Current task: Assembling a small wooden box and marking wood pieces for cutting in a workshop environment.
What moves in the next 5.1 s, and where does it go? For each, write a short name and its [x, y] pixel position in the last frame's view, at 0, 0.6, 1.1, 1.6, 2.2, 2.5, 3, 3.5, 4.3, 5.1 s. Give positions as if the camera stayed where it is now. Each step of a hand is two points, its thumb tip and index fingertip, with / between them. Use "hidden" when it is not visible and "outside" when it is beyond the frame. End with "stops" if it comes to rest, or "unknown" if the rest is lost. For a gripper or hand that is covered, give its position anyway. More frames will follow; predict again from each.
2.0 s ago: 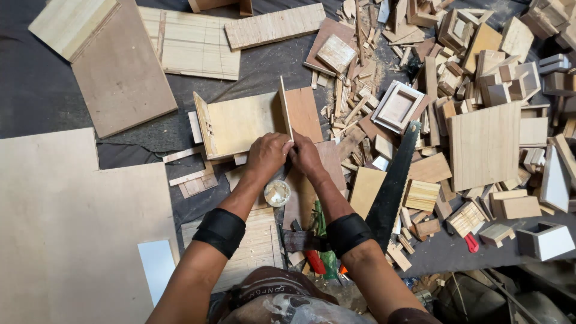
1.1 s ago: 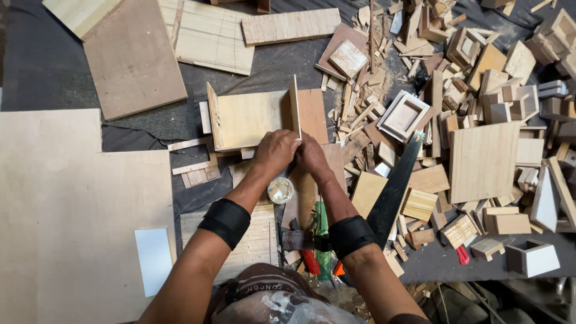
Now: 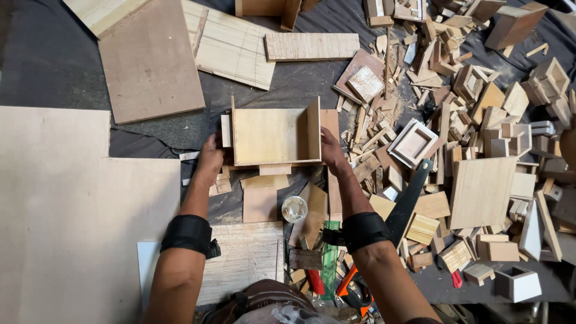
left hand: [223, 152]/[224, 132] [218, 154]/[224, 130] [219, 145]/[224, 128] [223, 141]/[229, 126] [227, 136]/[229, 118] [234, 139]/[235, 125] [235, 138]/[236, 126] [234, 144]/[234, 130] [223, 147]/[227, 134] [236, 164]/[236, 161]
right hand: [314, 141]/[313, 126] [314, 135]/[312, 124] [314, 138]/[315, 123] [307, 139]/[313, 118] [310, 143]/[318, 119] [311, 144]/[320, 117] [311, 144]/[323, 115] [311, 146]/[323, 120] [312, 144]/[316, 124] [316, 154]/[315, 139]

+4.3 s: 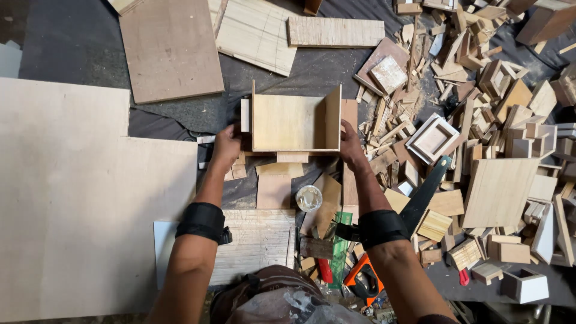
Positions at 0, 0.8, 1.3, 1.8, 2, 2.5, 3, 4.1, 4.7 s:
open plywood box: [294, 122] [296, 121] [296, 124] [297, 119] [297, 122] [299, 123] [299, 124] [312, 119] [310, 117]
left hand: [241, 137]/[245, 124] [253, 153]/[253, 151] [256, 153]/[253, 155] [257, 152]/[255, 147] [257, 152]/[257, 145] [260, 152]/[259, 149] [259, 153]/[258, 149] [264, 153]/[263, 148] [261, 153]/[262, 145]
right hand: [328, 140]/[334, 120] [332, 150]/[332, 135] [325, 156]/[325, 145] [282, 148]/[277, 138] [270, 150]/[262, 138] [267, 153]/[260, 141] [269, 152]/[264, 145] [278, 102]/[267, 71] [272, 104]/[268, 67]

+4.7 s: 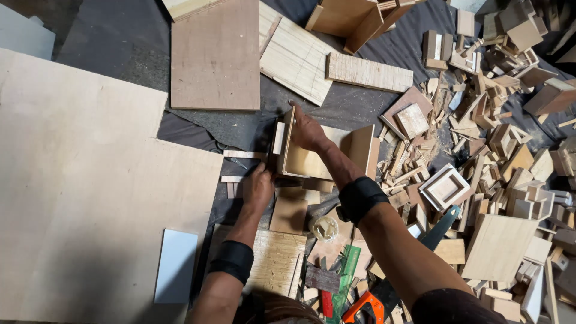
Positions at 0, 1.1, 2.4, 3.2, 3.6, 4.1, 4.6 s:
open plywood box: [324, 153] [325, 152] [314, 148] [313, 149] [311, 150] [305, 146] [305, 146]
left hand: [270, 178]/[272, 170] [272, 176]/[270, 172] [277, 179]/[276, 169] [274, 179]/[278, 173] [274, 182]/[277, 172] [210, 216]/[211, 214] [261, 192]/[243, 163]
right hand: [290, 134]/[293, 100] [296, 132]/[296, 98] [294, 180]/[292, 158] [295, 184]/[295, 161] [299, 191]/[303, 165] [346, 232]/[363, 214] [354, 244]/[368, 229]

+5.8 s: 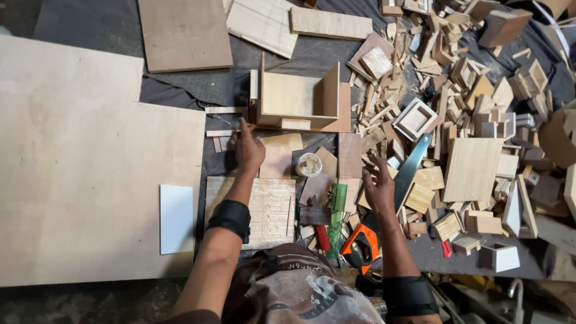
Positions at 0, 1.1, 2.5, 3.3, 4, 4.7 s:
small white rectangular panel: [176, 219] [176, 219] [176, 219] [176, 219] [209, 209] [264, 219]
left hand: [257, 139]/[238, 116] [265, 154]/[262, 142] [198, 229]/[193, 225] [213, 237]/[214, 217] [229, 236]/[200, 217] [258, 251]/[257, 219]
right hand: [365, 171]/[374, 155] [348, 135]/[356, 120] [275, 257]/[285, 260] [280, 250]/[292, 232] [321, 232]/[326, 232] [321, 239]/[320, 232]

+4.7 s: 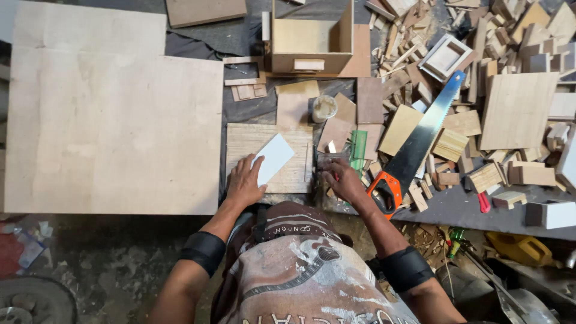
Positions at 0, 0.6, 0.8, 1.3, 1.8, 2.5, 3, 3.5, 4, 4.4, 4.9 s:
small white rectangular panel: [271, 159] [278, 154] [278, 154] [278, 154] [260, 140] [256, 132] [250, 134] [247, 146] stops
hand saw with orange handle: [416, 148] [416, 148] [416, 148] [416, 148] [416, 148] [416, 148] [416, 148] [401, 133] [403, 136] [456, 154] [469, 131]
red utility knife: [333, 153] [333, 153] [333, 153] [333, 153] [333, 153] [333, 153] [333, 153] [333, 153] [333, 153] [344, 175] [349, 184]
dark sanding block: [333, 160] [333, 160] [333, 160] [333, 160] [333, 160] [333, 160] [333, 160] [333, 160] [326, 151] [333, 154] hidden
left hand: [264, 187]/[261, 156] [226, 173]/[224, 172] [196, 181]/[195, 180] [175, 163]/[173, 171] [244, 150]/[245, 132] [264, 150]/[258, 117] [262, 145]/[252, 117] [292, 146]/[303, 135] [315, 162]/[332, 141] [325, 159]/[341, 146] [332, 170]/[341, 164]
right hand: [325, 174]/[324, 169] [323, 174]/[323, 170] [313, 170]/[312, 160] [282, 169]/[292, 146] [316, 185]/[324, 190] [370, 215]/[375, 203] [396, 208]/[397, 218] [344, 178]/[370, 172] [350, 175]/[380, 169] [413, 207]/[437, 205] [427, 180]/[449, 168]

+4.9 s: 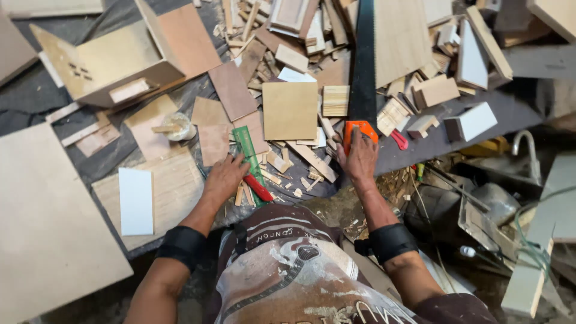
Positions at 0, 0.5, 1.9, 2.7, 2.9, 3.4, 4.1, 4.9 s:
red utility knife: [256, 186] [266, 182] [269, 168] stops
reddish-brown plywood rectangle: [233, 91] [233, 91] [227, 92] [243, 75] [236, 82] stops
long tan plywood strip: [210, 114] [210, 114] [210, 114] [224, 117] [226, 117] [227, 88] [153, 116] [152, 115]
yellowish square plywood piece: [290, 111] [290, 111] [290, 111] [310, 110] [298, 124] stops
left hand: [237, 177]/[245, 167] [243, 173]/[248, 159] [183, 186]/[179, 179] [165, 201]/[155, 191] [163, 201]/[155, 192] [145, 185]/[139, 178] [133, 129]/[139, 124] [126, 129]/[123, 116]
right hand: [338, 147]/[355, 127] [279, 179]/[270, 155] [238, 118]/[246, 94] [264, 112]/[263, 88] [263, 123]/[256, 99] [277, 91]/[268, 85] [191, 105]/[176, 103] [198, 115]/[190, 105]

